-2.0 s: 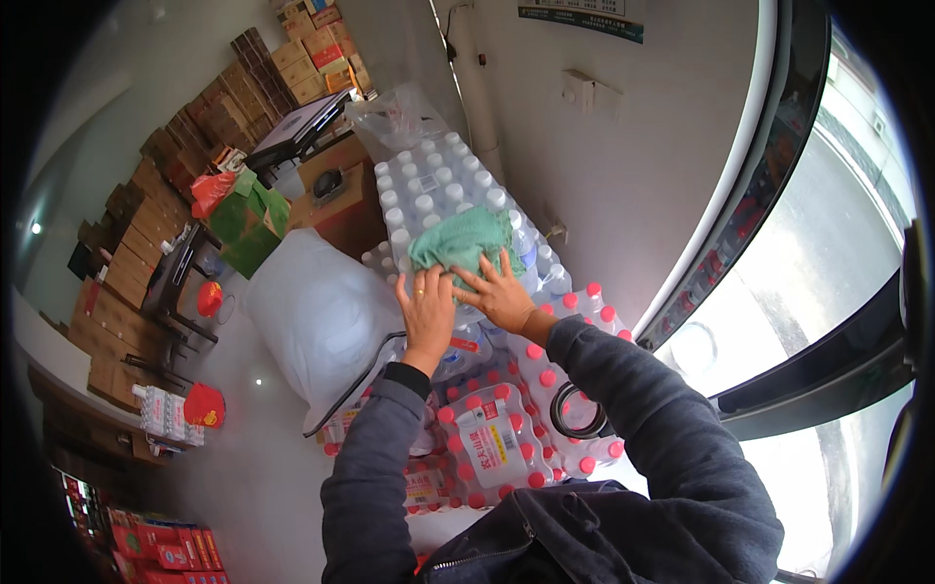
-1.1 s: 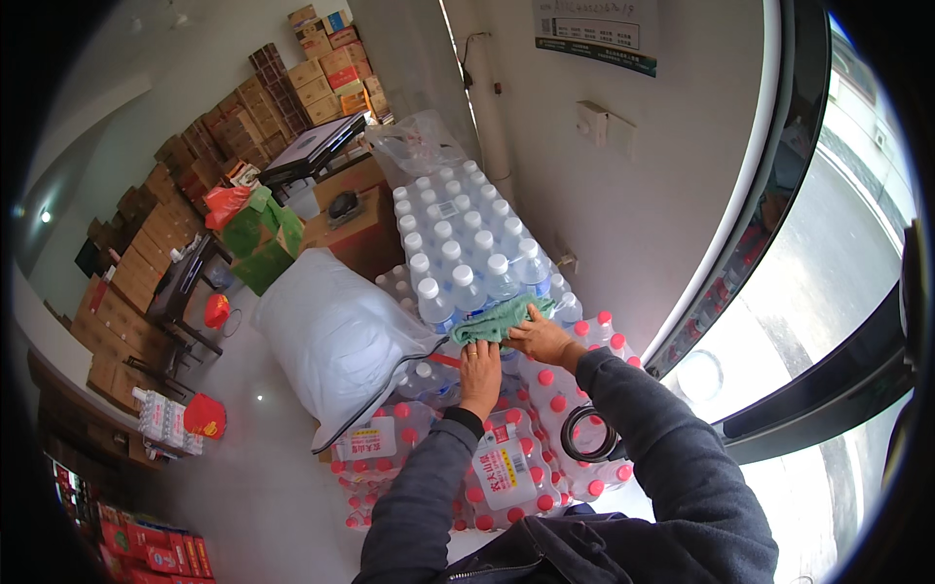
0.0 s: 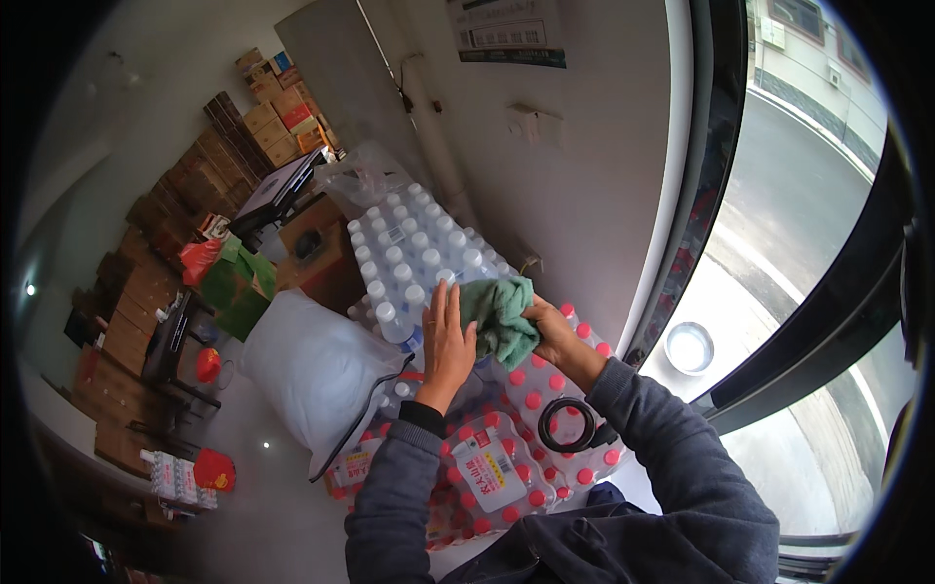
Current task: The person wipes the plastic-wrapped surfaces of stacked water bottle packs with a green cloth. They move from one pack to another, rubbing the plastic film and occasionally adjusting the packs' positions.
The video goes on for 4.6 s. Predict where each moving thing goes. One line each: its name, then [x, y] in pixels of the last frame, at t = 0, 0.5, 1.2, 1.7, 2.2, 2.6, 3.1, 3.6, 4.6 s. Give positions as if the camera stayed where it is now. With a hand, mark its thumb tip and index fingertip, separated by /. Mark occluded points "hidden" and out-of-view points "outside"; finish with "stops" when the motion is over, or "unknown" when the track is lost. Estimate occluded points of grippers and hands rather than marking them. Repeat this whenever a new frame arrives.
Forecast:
green cloth: [498, 314] [527, 242] [457, 248] [469, 258] [479, 275] [483, 283] [486, 287] [492, 243] [440, 224]
left hand: [471, 324]/[454, 285] [442, 241]/[416, 226] [447, 262]/[427, 240] [449, 255]/[437, 236] unknown
right hand: [517, 310]/[503, 288] [546, 220]/[519, 221] [461, 256]/[446, 248] [472, 262]/[461, 260] [481, 269]/[472, 275] [484, 277]/[479, 283] [488, 293]/[491, 296] [505, 230]/[486, 234] [444, 223]/[442, 220]

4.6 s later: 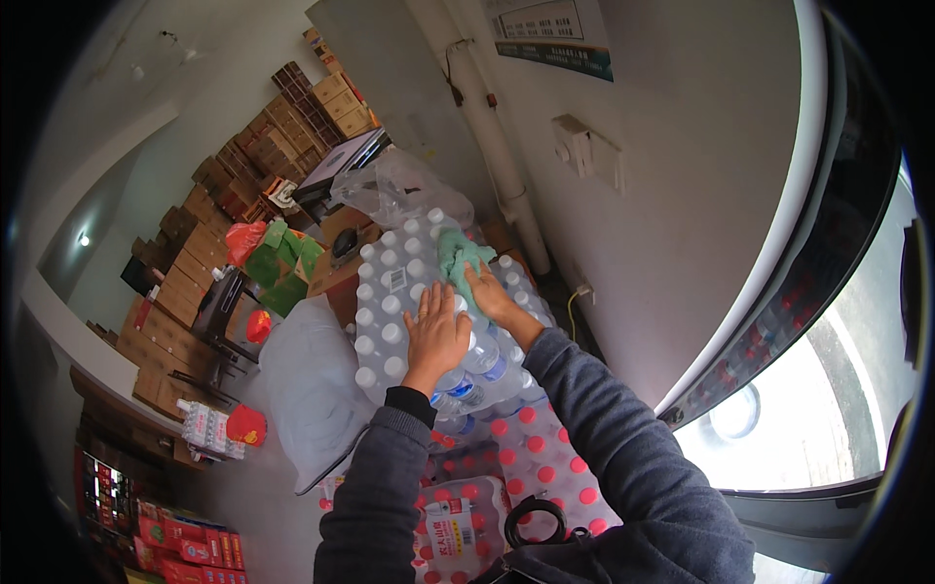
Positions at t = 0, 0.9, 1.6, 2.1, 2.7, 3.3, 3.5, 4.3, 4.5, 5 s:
green cloth: [462, 260] [478, 272] [491, 290] [509, 314] [441, 228] [459, 233] [465, 238] [481, 259] [489, 270] [524, 330]
right hand: [462, 264]/[468, 252] [478, 276]/[486, 277] [491, 293]/[494, 296] [517, 299]/[509, 310] [434, 221]/[447, 216] [451, 220]/[462, 228] [466, 225]/[465, 240] [482, 250]/[485, 266] [485, 259]/[492, 271] [520, 356]/[535, 355]

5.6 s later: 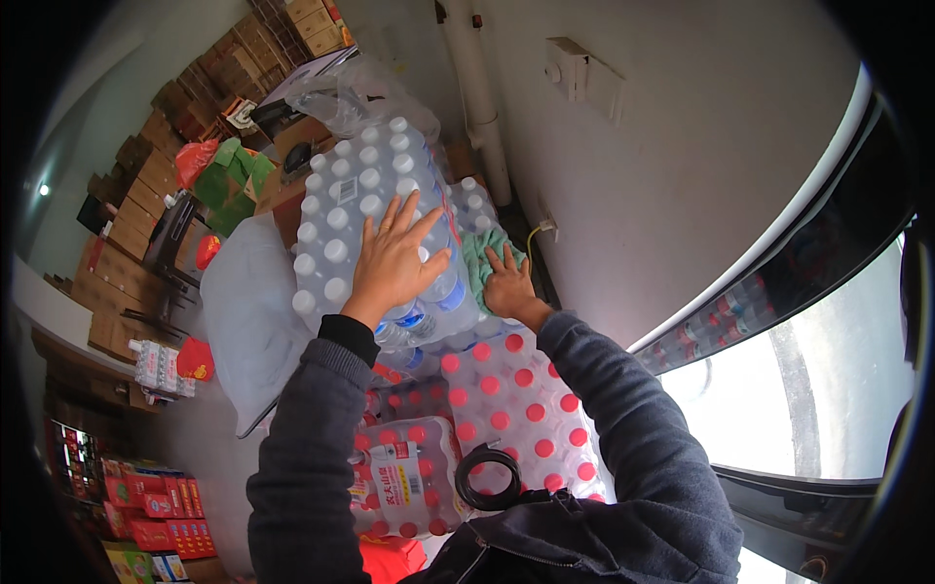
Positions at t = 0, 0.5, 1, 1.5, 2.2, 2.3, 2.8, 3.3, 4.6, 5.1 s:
green cloth: [486, 257] [480, 239] [478, 226] [470, 210] [467, 201] [466, 199] [465, 193] [463, 191] [535, 252] [509, 282]
right hand: [489, 287]/[495, 283] [482, 266]/[488, 256] [478, 250]/[482, 236] [472, 234]/[473, 223] [467, 219]/[468, 208] [467, 219]/[470, 209] [463, 214]/[468, 206] [459, 209]/[462, 200] [541, 237]/[527, 238] [509, 281]/[498, 284]

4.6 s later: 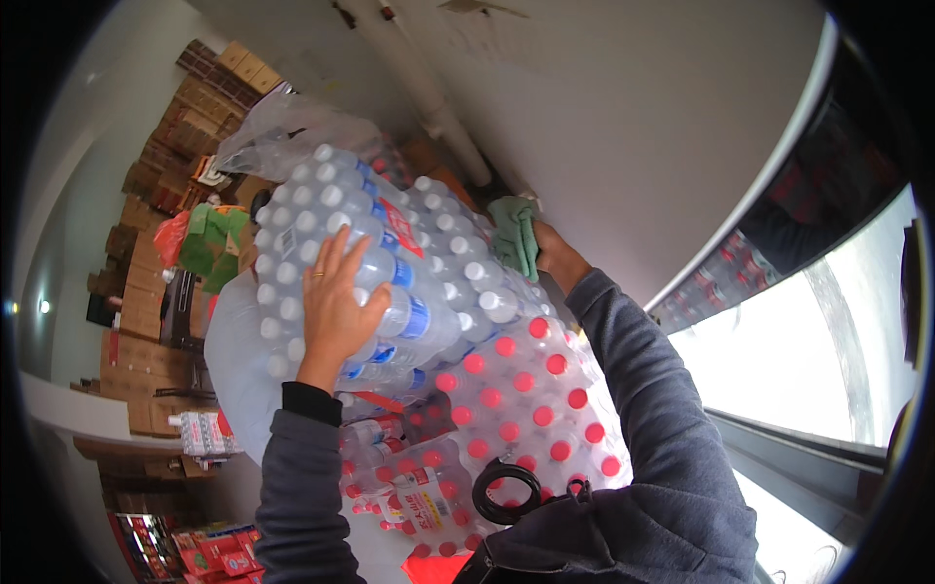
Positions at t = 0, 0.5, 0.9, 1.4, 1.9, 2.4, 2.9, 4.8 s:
green cloth: [513, 234] [492, 275] [483, 276] [495, 270] [499, 268] [494, 267] [498, 269] [522, 282]
left hand: [381, 290]/[366, 242] [369, 288]/[342, 231] [368, 290]/[349, 234] [375, 276]/[362, 235] [384, 257]/[367, 217] [378, 275]/[366, 236] [373, 290]/[366, 247] [380, 303]/[368, 263]
right hand: [516, 216]/[501, 221] [490, 275]/[482, 278] [476, 279]/[473, 269] [486, 270]/[480, 269] [483, 259]/[489, 268] [477, 276]/[495, 269] [476, 268]/[489, 276] [516, 275]/[521, 286]

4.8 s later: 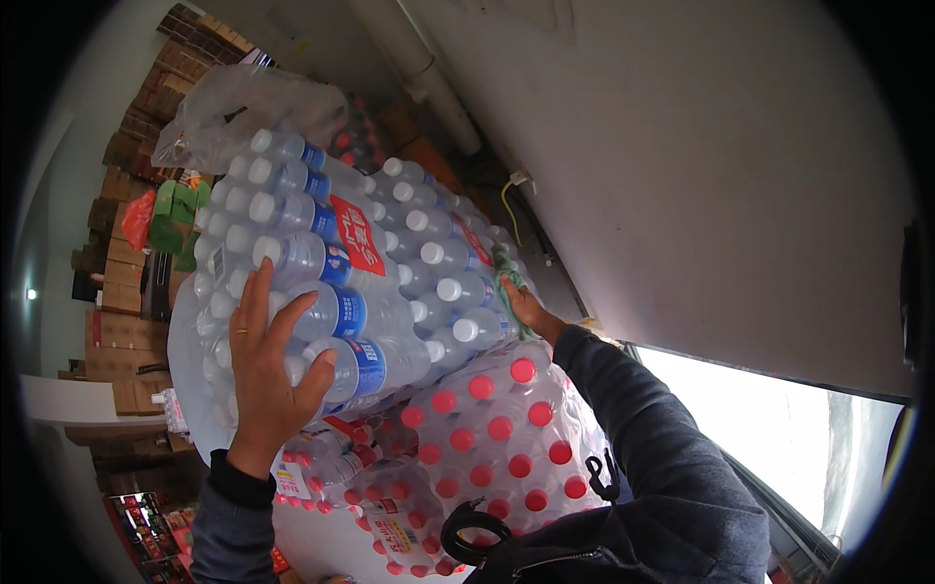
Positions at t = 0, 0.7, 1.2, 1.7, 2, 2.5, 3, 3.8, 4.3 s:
green cloth: [508, 280] [521, 289] [533, 305] [448, 224] [443, 222] [450, 218] [463, 220] [492, 248] [495, 246]
right hand: [502, 274]/[507, 282] [514, 281]/[521, 295] [527, 284]/[533, 295] [446, 232]/[446, 228] [432, 238]/[436, 211] [443, 225]/[449, 211] [456, 220]/[467, 225] [479, 225]/[480, 239] [489, 231]/[491, 250]

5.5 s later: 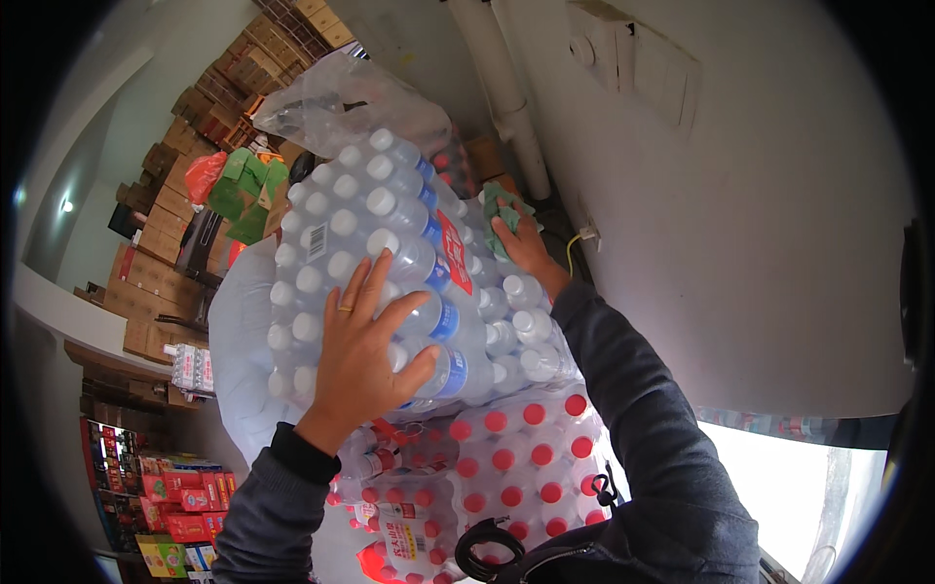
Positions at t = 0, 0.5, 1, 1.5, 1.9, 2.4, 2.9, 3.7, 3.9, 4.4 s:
green cloth: [504, 216] [506, 208] [521, 227] [537, 252] [552, 276] [571, 320] [581, 338] [563, 297] [450, 361] [374, 473]
right hand: [495, 220]/[505, 197] [501, 209]/[504, 203] [518, 210]/[513, 219] [534, 228]/[524, 239] [545, 248]/[531, 260] [546, 285]/[534, 298] [560, 307]/[549, 322] [564, 299]/[560, 292] [474, 393]/[477, 327] [375, 514]/[358, 467]

